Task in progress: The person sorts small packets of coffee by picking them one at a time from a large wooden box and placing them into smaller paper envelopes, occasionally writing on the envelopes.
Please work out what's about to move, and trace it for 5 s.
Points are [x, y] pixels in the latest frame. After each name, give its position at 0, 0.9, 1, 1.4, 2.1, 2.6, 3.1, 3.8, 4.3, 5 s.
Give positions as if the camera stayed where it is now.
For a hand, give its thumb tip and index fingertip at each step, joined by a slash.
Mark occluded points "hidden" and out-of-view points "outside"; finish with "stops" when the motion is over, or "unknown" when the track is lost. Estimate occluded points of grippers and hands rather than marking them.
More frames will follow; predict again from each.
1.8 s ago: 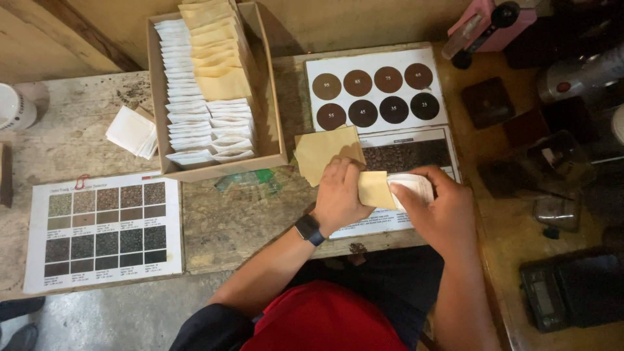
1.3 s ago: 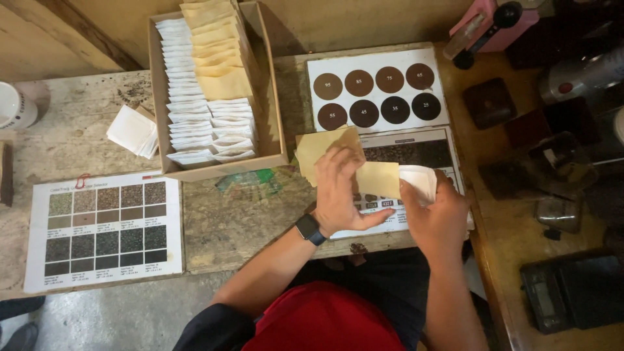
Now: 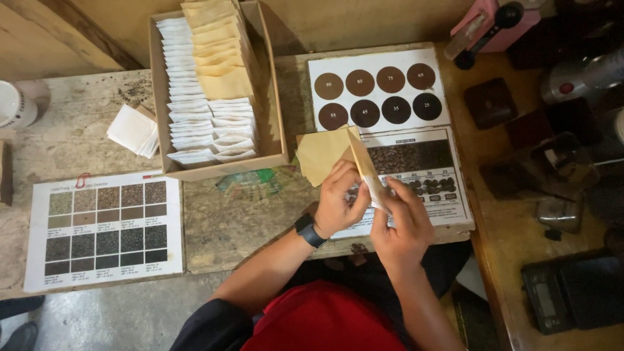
tan paper envelope: [363, 161] [329, 171] [317, 175] [282, 181] [272, 151] [230, 75] [227, 87] [217, 89] [225, 92] [225, 92]
white coffee packet: [375, 195] [340, 191] hidden hidden hidden hidden hidden hidden hidden hidden
left hand: [368, 182]/[362, 191] [337, 193]/[333, 203] [332, 194]/[331, 202] [297, 200]/[294, 220] [238, 206]/[242, 209] [216, 121]/[218, 101] [221, 123]/[227, 113] [222, 117]/[223, 112] [220, 115]/[218, 117] [241, 121]/[217, 97]
right hand: [381, 192]/[379, 195] [347, 191]/[343, 190] [340, 191]/[335, 189] [312, 192]/[305, 194] [307, 160]/[302, 174] [264, 58]/[262, 79] [248, 84]/[239, 96] [219, 95]/[210, 84] [251, 105]/[246, 104] [261, 117]/[259, 109]

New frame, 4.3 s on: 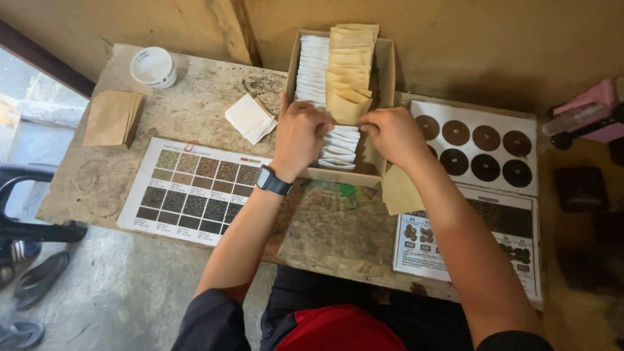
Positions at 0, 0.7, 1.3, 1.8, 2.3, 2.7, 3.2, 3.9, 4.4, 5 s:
tan paper envelope: [401, 191] [401, 191] [401, 191] [417, 186] [421, 190] [416, 189] [417, 194] [423, 195] [424, 192] [422, 187]
white coffee packet: [344, 129] [374, 131] [489, 223] [495, 238] stops
left hand: [334, 127]/[331, 127] [369, 139]/[360, 114] [429, 215]/[428, 195] [432, 202]/[432, 197] [433, 196]/[430, 194] [440, 205]/[436, 205] [441, 217]/[436, 218] [450, 218]/[445, 219] [450, 214]/[443, 217] [445, 204]/[440, 209]
right hand: [364, 125]/[359, 124] [383, 140]/[384, 133] [492, 234]/[507, 227] [493, 247]/[518, 243] [494, 247]/[523, 243] [493, 244]/[521, 241] [503, 246]/[526, 244] [505, 244]/[527, 243] [367, 257]/[387, 236] [358, 241]/[377, 229]

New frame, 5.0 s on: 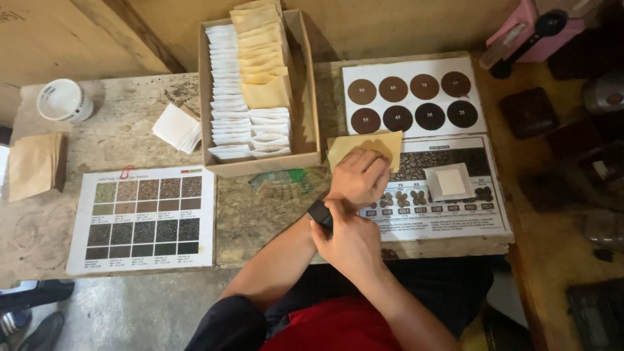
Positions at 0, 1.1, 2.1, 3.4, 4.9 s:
tan paper envelope: [367, 151] [389, 150] [389, 154] [392, 162] [404, 185]
left hand: [387, 162]/[384, 168] [405, 180]/[396, 176] [408, 186]/[404, 183] [404, 186]/[400, 189] [404, 184]/[403, 157]
right hand: [312, 223]/[328, 206] [415, 189]/[404, 178] [412, 194]/[402, 179] [410, 189]/[405, 188] [398, 193]/[402, 181]

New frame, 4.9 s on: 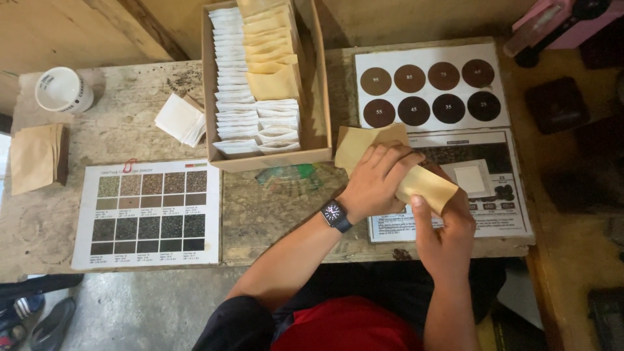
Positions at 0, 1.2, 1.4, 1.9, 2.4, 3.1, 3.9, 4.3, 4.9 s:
tan paper envelope: [422, 186] [422, 189] [421, 189] [416, 184] [410, 174] [414, 169] [422, 184] stops
white coffee packet: [469, 178] [469, 178] [469, 178] [469, 178] [468, 181] [503, 184] [486, 187] stops
left hand: [421, 184]/[421, 155] [409, 192]/[420, 160] [419, 194]/[417, 163] [401, 196]/[404, 161] [406, 185]/[397, 155] [398, 185]/[396, 150] [398, 203]/[418, 158] stops
right hand: [417, 196]/[421, 182] [423, 197]/[427, 189] [406, 199]/[425, 195] [488, 191]/[503, 179] [449, 181]/[501, 168] [497, 186]/[513, 182] [475, 185]/[487, 195] [479, 182]/[491, 180] [481, 183]/[493, 182]

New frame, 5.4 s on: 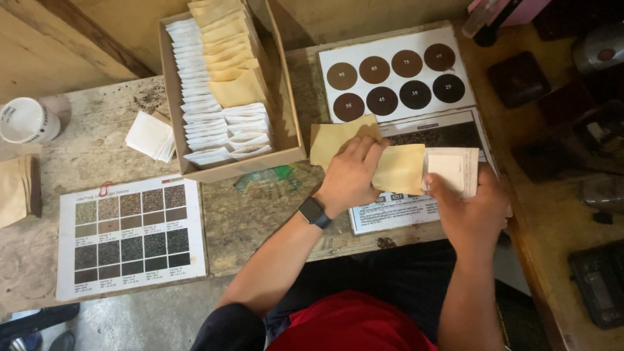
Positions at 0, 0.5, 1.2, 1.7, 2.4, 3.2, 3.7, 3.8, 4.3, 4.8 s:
tan paper envelope: [398, 169] [400, 173] [398, 174] [380, 142] [358, 131] [358, 121] [338, 119] [333, 117] [322, 117] [307, 130]
white coffee packet: [451, 172] [454, 174] [443, 182] [400, 180] [376, 174] [399, 159] [378, 165] [374, 163] [371, 157] [341, 172]
left hand: [373, 185]/[386, 144] [376, 188]/[392, 151] [390, 185]/[392, 143] [392, 181]/[384, 173] [369, 163]/[368, 168] [381, 164]/[372, 157] [354, 161]/[355, 162] [352, 158]/[350, 162] [347, 159]/[334, 153] [329, 166]/[331, 163]
right hand: [429, 180]/[454, 167] [426, 184]/[452, 178] [419, 186]/[431, 201] [394, 177]/[395, 163] [383, 170]/[376, 157] [396, 174]/[384, 171] [377, 171]/[367, 159] [373, 166]/[366, 139] [373, 174]/[362, 186] [348, 175]/[340, 149]

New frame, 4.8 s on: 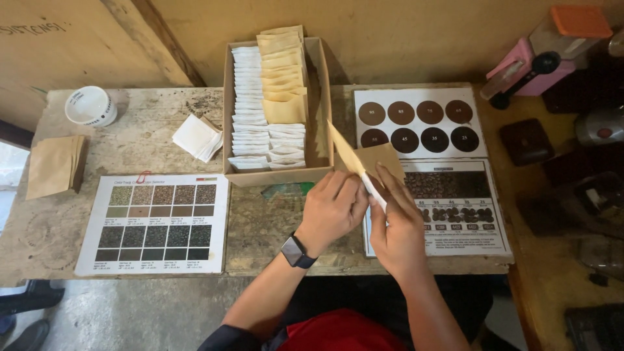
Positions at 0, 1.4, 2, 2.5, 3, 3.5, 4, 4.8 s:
tan paper envelope: [346, 152] [326, 170] [308, 166] [298, 170] [287, 164] [284, 165] [326, 152] [297, 116]
white coffee packet: [373, 191] [343, 192] hidden hidden hidden hidden hidden hidden
left hand: [359, 186]/[360, 184] [346, 197]/[350, 204] [315, 190]/[318, 202] [304, 189]/[308, 199] [293, 183]/[303, 187] [289, 182]/[298, 192] [280, 160]/[297, 176] [281, 140]/[285, 132]
right hand: [376, 196]/[373, 172] [362, 196]/[354, 193] [336, 190]/[330, 184] [332, 190]/[323, 181] [312, 197]/[300, 168] [314, 197]/[302, 174] [347, 165]/[338, 157] [310, 117]/[304, 106]

